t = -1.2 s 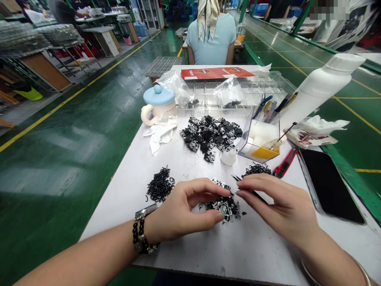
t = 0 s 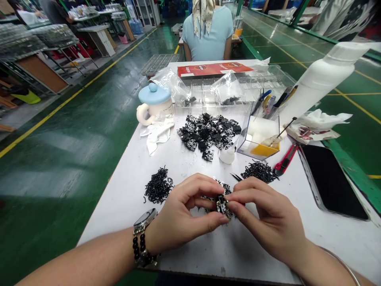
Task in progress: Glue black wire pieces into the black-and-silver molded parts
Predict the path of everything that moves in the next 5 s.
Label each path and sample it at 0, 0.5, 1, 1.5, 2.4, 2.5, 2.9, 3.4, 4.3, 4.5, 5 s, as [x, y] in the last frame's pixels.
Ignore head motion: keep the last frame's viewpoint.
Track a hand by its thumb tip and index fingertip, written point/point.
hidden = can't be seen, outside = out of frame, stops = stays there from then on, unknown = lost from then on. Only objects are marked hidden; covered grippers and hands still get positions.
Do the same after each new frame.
right hand: [233, 204]/[228, 202] [238, 208]/[232, 207] [235, 214]/[232, 213] [237, 215]/[234, 215] [237, 213]/[236, 215] [236, 214]/[236, 215] [236, 214]/[234, 212] [237, 210]/[233, 212] [236, 215]/[234, 218] [236, 215]/[235, 221] [237, 207]/[240, 220]

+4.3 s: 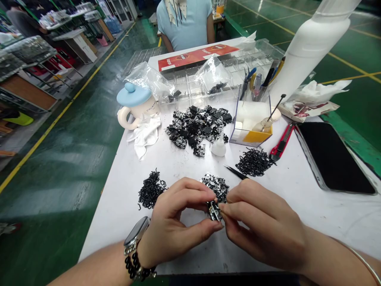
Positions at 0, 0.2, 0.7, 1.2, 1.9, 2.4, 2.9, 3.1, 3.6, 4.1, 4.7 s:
left hand: [217, 227]/[220, 200] [218, 225]/[222, 199] [221, 226]/[221, 199] [218, 221]/[214, 196] [217, 224]/[209, 197] [216, 227]/[210, 199] [217, 226]/[210, 199] [217, 228]/[211, 199] [217, 228]/[210, 198] [217, 229]/[209, 201] [217, 219]/[207, 197]
right hand: [227, 215]/[225, 219] [227, 214]/[226, 221] [228, 206]/[231, 220] [219, 208]/[220, 211] [218, 206]/[218, 210] [220, 209]/[219, 211] [220, 210]/[220, 213] [220, 211]/[220, 214] [222, 210]/[219, 213] [218, 210]/[219, 213] [216, 203]/[215, 208]

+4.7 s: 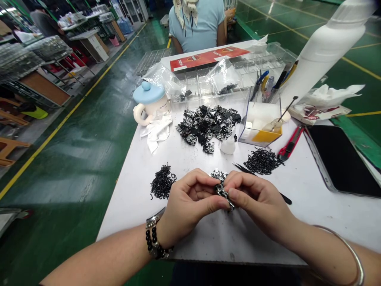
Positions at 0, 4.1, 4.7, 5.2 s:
black-and-silver molded part: [223, 193] [215, 193] [211, 187] [212, 180]
left hand: [230, 205]/[220, 185] [217, 193]/[208, 181] [213, 199]/[211, 184] [213, 188]/[208, 178]
right hand: [228, 192]/[227, 197] [232, 208]/[218, 197] [267, 181]/[258, 165] unknown

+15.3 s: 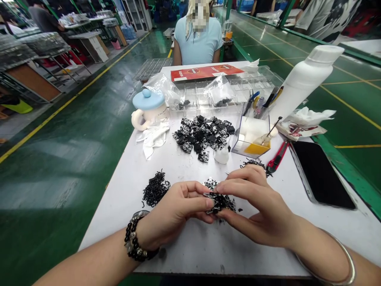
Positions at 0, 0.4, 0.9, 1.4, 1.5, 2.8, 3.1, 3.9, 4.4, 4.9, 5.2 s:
black-and-silver molded part: [219, 201] [217, 204] [216, 209] [216, 207] [216, 207] [216, 198] [215, 204] [214, 208] [215, 208] [218, 213] [218, 214]
left hand: [218, 203]/[211, 195] [221, 206]/[211, 200] [221, 212]/[210, 203] [219, 208]/[213, 201] [219, 208]/[213, 201] [209, 197]/[211, 193] [212, 196]/[211, 201] [214, 203]/[201, 197] [216, 201]/[203, 196] [213, 213]/[208, 199] [217, 222]/[209, 206]
right hand: [224, 206]/[219, 193] [225, 208]/[220, 197] [226, 216]/[224, 210] [226, 211]/[223, 203] [225, 211]/[222, 202] [224, 204]/[225, 180] [222, 209]/[223, 189] [221, 214]/[218, 195] [221, 215]/[220, 192] [229, 220]/[228, 200] [229, 220]/[225, 209]

